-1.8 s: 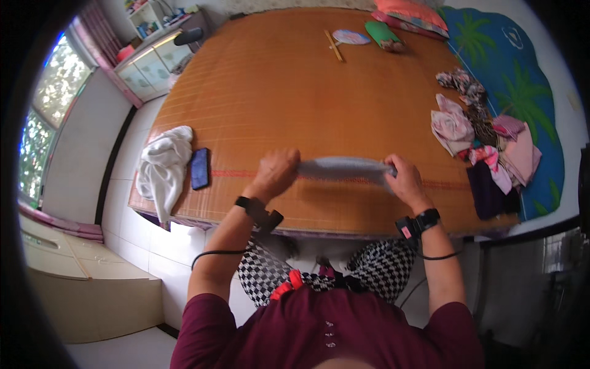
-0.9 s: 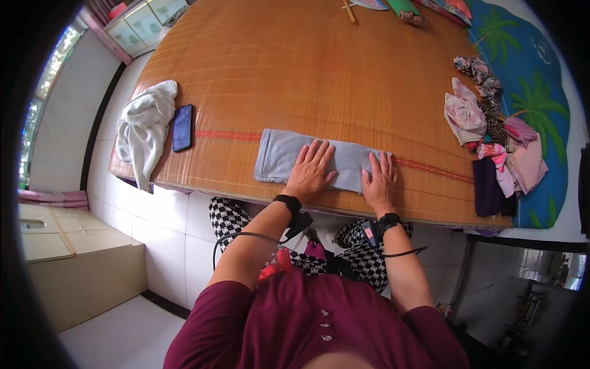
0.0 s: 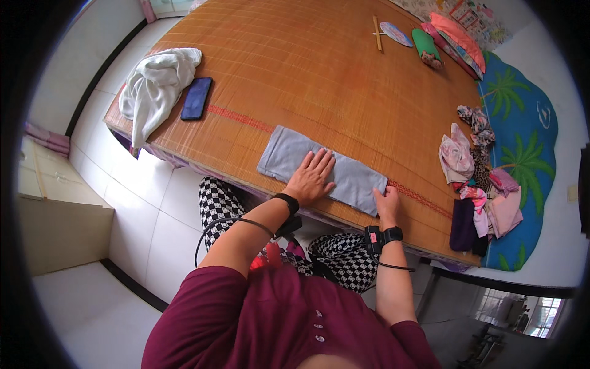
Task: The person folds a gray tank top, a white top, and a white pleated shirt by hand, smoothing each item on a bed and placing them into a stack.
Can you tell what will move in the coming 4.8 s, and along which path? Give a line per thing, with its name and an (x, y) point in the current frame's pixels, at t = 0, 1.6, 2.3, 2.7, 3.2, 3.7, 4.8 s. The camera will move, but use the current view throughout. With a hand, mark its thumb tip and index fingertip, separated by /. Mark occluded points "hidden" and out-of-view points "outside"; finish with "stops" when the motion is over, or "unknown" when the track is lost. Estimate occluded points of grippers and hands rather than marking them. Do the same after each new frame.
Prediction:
gray tank top: (334, 172) (293, 154) (286, 162) (386, 191) (440, 213) (444, 210) (444, 210)
left hand: (332, 182)/(331, 157) (273, 158)/(268, 141) (260, 157)/(260, 144) (261, 156)/(261, 144) (260, 158)/(261, 147) (261, 163)/(264, 151) (236, 142)/(236, 132)
right hand: (373, 188)/(382, 186) (298, 173)/(301, 149) (300, 169)/(313, 160) (395, 192)/(403, 187) (437, 226)/(439, 229) (443, 222)/(457, 222) (322, 175)/(327, 158)

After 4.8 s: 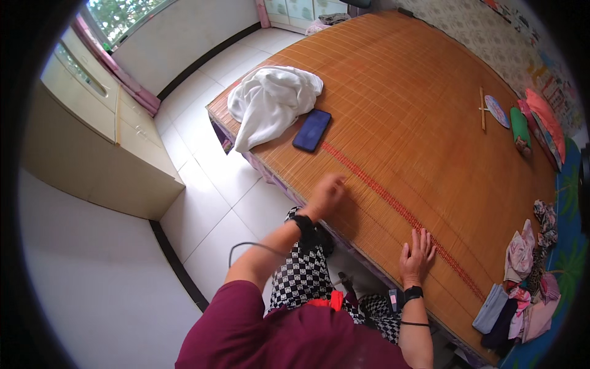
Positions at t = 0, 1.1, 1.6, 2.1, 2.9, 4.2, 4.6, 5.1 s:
white short-sleeved shirt with ties: (272, 101) (281, 99) (337, 97) (396, 205) (422, 231) (443, 265) (440, 268) (448, 264)
left hand: (341, 187)/(343, 178) (267, 95)/(269, 98) (383, 136)/(387, 117) (355, 185)/(351, 172) (419, 307)/(425, 299) (370, 239)/(372, 222) (392, 232)/(385, 232) (394, 198)/(391, 202)
right hand: (405, 244)/(415, 230) (407, 249)/(415, 235) (407, 248)/(415, 234) (393, 247)/(403, 238) (409, 257)/(416, 247) (482, 312)/(480, 300) (443, 320)/(441, 315) (492, 310)/(489, 305)

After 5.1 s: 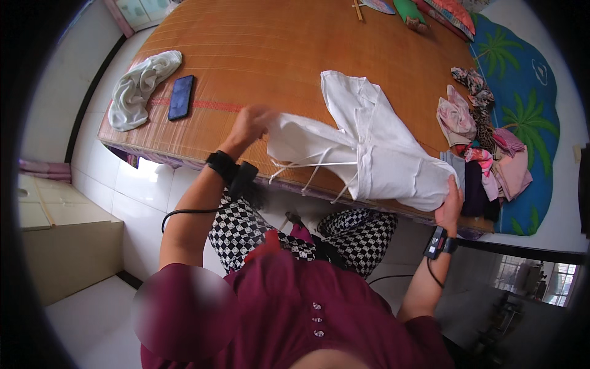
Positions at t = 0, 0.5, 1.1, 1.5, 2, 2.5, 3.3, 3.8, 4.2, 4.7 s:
white short-sleeved shirt with ties: (369, 148) (342, 10) (317, 110) (324, 113) (327, 132) (353, 124) (360, 126) (329, 145) (330, 165) (392, 16)
left hand: (274, 112)/(274, 118) outside (283, 181)/(279, 180) (304, 185)/(300, 183) (254, 158)/(257, 154) (290, 158)/(292, 140) (294, 179)/(297, 174) (258, 203)/(249, 195) (248, 232)/(250, 223) outside
right hand: (451, 175)/(444, 172) (478, 43)/(467, 35) (398, 148)/(396, 146) (313, 200)/(314, 184) (343, 219)/(342, 223) (432, 148)/(439, 140) (420, 165)/(413, 169) (391, 188)/(386, 182) (388, 222)/(383, 217) (511, 49)/(502, 40)

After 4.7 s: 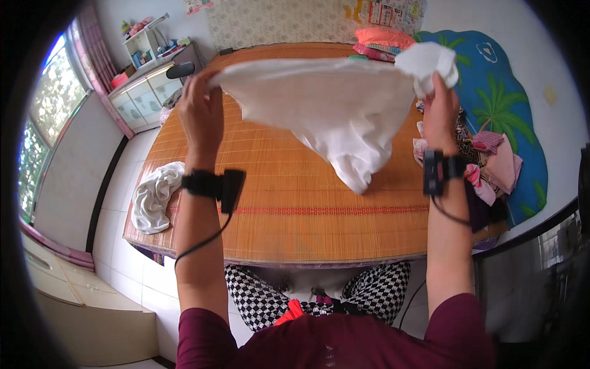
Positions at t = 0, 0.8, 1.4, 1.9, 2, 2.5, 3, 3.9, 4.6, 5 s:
white short-sleeved shirt with ties: (336, 106) (319, 188) (323, 202) (319, 201) (319, 201) (317, 202) (316, 203) (315, 199) stops
left hand: (216, 87)/(218, 75) (253, 248)/(255, 236) (242, 256)/(246, 243) (271, 221)/(261, 207) (270, 222)/(260, 208) (264, 226)/(259, 211) (264, 228)/(259, 213) unknown
right hand: (438, 74)/(430, 68) (387, 214)/(383, 214) (379, 272)/(376, 277) (370, 220)/(374, 206) (386, 223)/(389, 213) (386, 163)/(384, 167) (393, 165)/(391, 165) (389, 154)/(383, 149) (393, 165)/(392, 164) (399, 224)/(399, 220)

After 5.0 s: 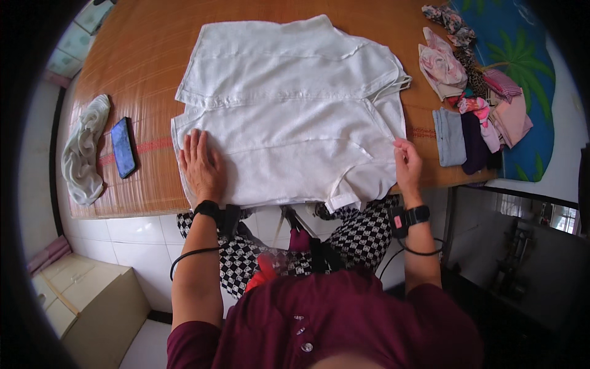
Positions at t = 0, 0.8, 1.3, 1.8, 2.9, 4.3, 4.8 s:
left hand: (212, 152)/(204, 133) (214, 159)/(206, 137) (238, 143)/(231, 119) (275, 129)/(273, 106) stops
right hand: (396, 149)/(396, 143) (338, 42)/(340, 45) (341, 40)/(342, 39) (334, 34)/(338, 35) (326, 56)/(322, 55) (398, 62)/(402, 59) (352, 25)/(352, 26)

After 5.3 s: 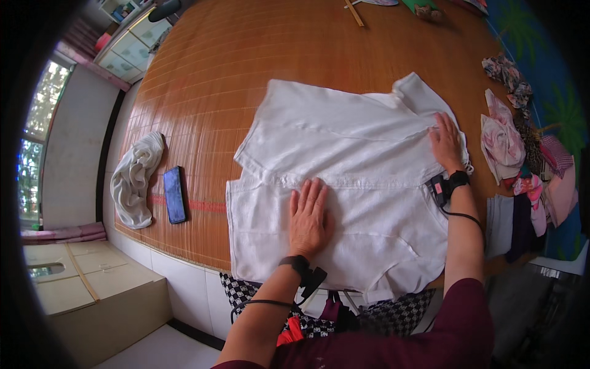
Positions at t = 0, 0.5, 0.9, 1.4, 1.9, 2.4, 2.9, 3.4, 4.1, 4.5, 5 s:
left hand: (326, 214)/(326, 187) (332, 212)/(326, 186) (279, 171)/(269, 156) (252, 135)/(252, 137) (260, 131)/(260, 129) (238, 140)/(234, 138) (244, 160)/(242, 160) (233, 160)/(228, 163) (275, 184)/(262, 161) stops
right hand: (430, 127)/(436, 111) (424, 175)/(431, 154) (432, 179)/(438, 161) (432, 175)/(438, 156) (433, 176)/(438, 156) (436, 176)/(439, 156) (435, 174)/(439, 154) (433, 176)/(439, 156) (438, 158)/(442, 149) (420, 88)/(420, 98) (432, 86)/(435, 80)

